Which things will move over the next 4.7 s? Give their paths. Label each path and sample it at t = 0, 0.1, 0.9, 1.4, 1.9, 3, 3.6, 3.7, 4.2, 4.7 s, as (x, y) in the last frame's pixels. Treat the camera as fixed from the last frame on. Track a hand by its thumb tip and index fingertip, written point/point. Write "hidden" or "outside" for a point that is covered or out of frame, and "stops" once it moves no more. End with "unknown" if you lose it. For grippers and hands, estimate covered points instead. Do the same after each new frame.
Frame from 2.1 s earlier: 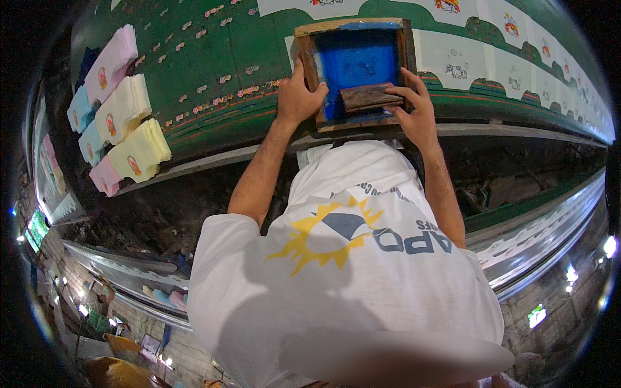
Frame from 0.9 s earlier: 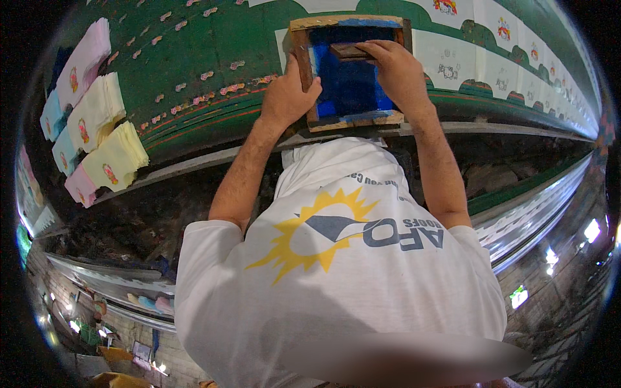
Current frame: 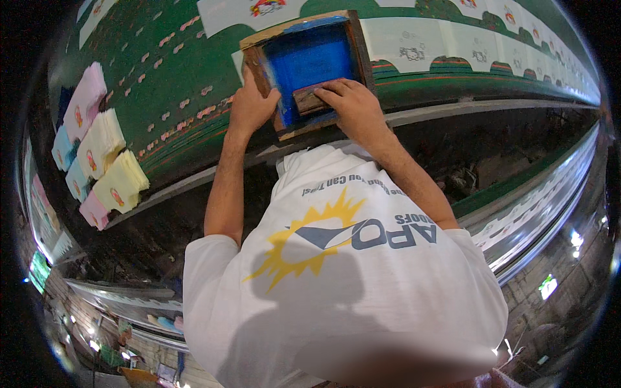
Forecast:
wooden printing screen with blue ink: (310, 72) (326, 68) (402, 57) (396, 60) (403, 60) (470, 56) (470, 58) (471, 58) (467, 58) (463, 59)
wooden squeegee: (322, 98) (338, 94) (413, 82) (415, 72) (407, 30) (478, 80) (480, 82) (481, 83) (475, 43) (478, 73)
left hand: (279, 89)/(245, 63) (293, 86)/(258, 57) (368, 68)/(341, 32) (369, 69)/(343, 37) (376, 68)/(342, 37) (447, 60)/(428, 24) (445, 61)/(429, 26) (446, 61)/(430, 26) (450, 62)/(424, 28) (448, 63)/(423, 30)
right hand: (341, 107)/(320, 90) (358, 106)/(338, 87) (424, 94)/(413, 75) (427, 83)/(415, 65) (419, 37)/(406, 24) (484, 94)/(480, 76) (487, 95)/(482, 78) (487, 94)/(482, 77) (480, 48)/(475, 36) (485, 82)/(477, 67)

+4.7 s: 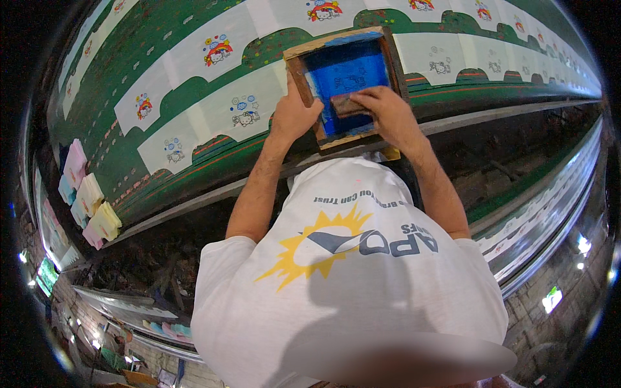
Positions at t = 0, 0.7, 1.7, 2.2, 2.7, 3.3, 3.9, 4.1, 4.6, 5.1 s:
wooden printing screen with blue ink: (345, 87) (428, 70) (428, 72) (427, 73) (483, 68) (486, 68) (481, 69) (481, 69) (490, 68) (519, 70)
wooden squeegee: (357, 103) (439, 94) (433, 51) (441, 88) (490, 91) (496, 92) (489, 52) (488, 54) (497, 87) (523, 88)
left hand: (318, 101)/(285, 71) (402, 82)/(369, 46) (408, 79)/(373, 46) (405, 81)/(372, 47) (462, 79)/(441, 41) (466, 72)/(447, 39) (469, 74)/(441, 44) (467, 74)/(443, 43) (474, 76)/(451, 39) (507, 75)/(494, 42)
right hand: (372, 112)/(354, 95) (448, 109)/(441, 91) (443, 58)/(433, 43) (454, 97)/(441, 80) (496, 105)/(492, 88) (501, 101)/(497, 88) (496, 58)/(489, 45) (496, 62)/(488, 48) (506, 100)/(500, 84) (528, 97)/(525, 84)

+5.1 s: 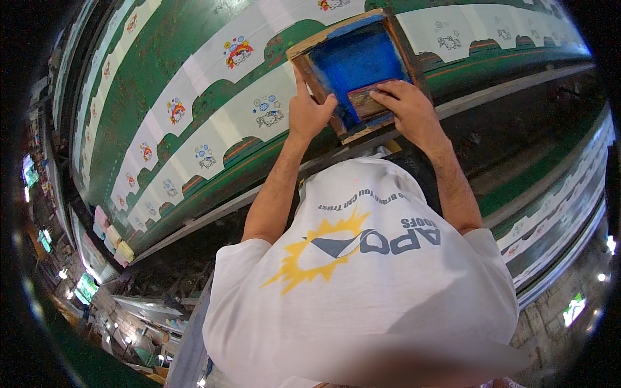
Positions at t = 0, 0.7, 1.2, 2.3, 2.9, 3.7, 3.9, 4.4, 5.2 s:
wooden printing screen with blue ink: (357, 75) (359, 73) (362, 75) (439, 46) (441, 45) (438, 50) (437, 48) (494, 37) (494, 37)
wooden squeegee: (374, 100) (375, 96) (355, 46) (455, 71) (459, 70) (446, 43) (455, 65) (507, 58) (508, 58)
left hand: (332, 97)/(290, 66) (329, 95)/(295, 64) (336, 95)/(302, 67) (414, 65)/(374, 30) (413, 62)/(380, 27) (417, 63)/(382, 33) (416, 64)/(377, 32) (475, 50)/(444, 15) (475, 46)/(450, 13)
right hand: (396, 109)/(374, 92) (388, 103)/(373, 89) (369, 48)/(351, 38) (469, 80)/(455, 65) (470, 79)/(458, 65) (460, 49)/(444, 37) (469, 73)/(454, 60) (515, 66)/(506, 54) (515, 64)/(507, 52)

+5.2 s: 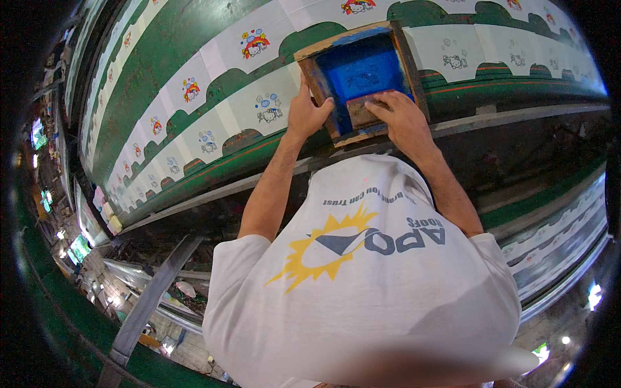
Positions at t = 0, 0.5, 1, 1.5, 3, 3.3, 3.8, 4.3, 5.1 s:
wooden printing screen with blue ink: (360, 82) (364, 83) (363, 82) (438, 65) (444, 66) (445, 66) (496, 60) (506, 61) (503, 61)
wooden squeegee: (373, 110) (360, 54) (374, 106) (449, 92) (450, 50) (461, 87) (504, 85) (517, 82) (507, 43)
left hand: (331, 100)/(302, 66) (337, 99)/(303, 70) (336, 100)/(302, 70) (410, 83)/(372, 45) (422, 77)/(386, 42) (419, 77)/(384, 42) (474, 73)/(445, 31) (483, 67)/(462, 31) (486, 68)/(460, 31)
right hand: (388, 115)/(371, 102) (372, 56)/(357, 46) (393, 114)/(374, 100) (464, 103)/(451, 89) (463, 57)/(447, 44) (473, 95)/(459, 81) (516, 95)/(506, 81) (524, 91)/(516, 77) (515, 49)/(505, 36)

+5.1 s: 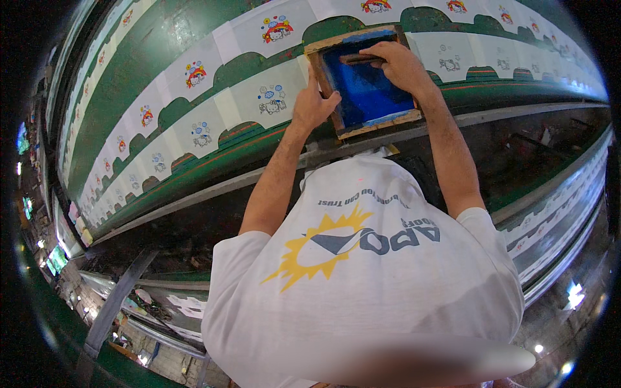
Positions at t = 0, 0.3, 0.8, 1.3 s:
wooden printing screen with blue ink: (364, 81) (364, 81) (394, 73) (440, 66)
wooden squeegee: (366, 58) (367, 66) (407, 98) (452, 91)
left hand: (337, 95)/(306, 63) (338, 96)/(306, 66) (367, 91)/(332, 56) (410, 77)/(386, 42)
right hand: (378, 62)/(362, 51) (378, 69)/(364, 58) (425, 106)/(408, 93) (461, 99)/(452, 86)

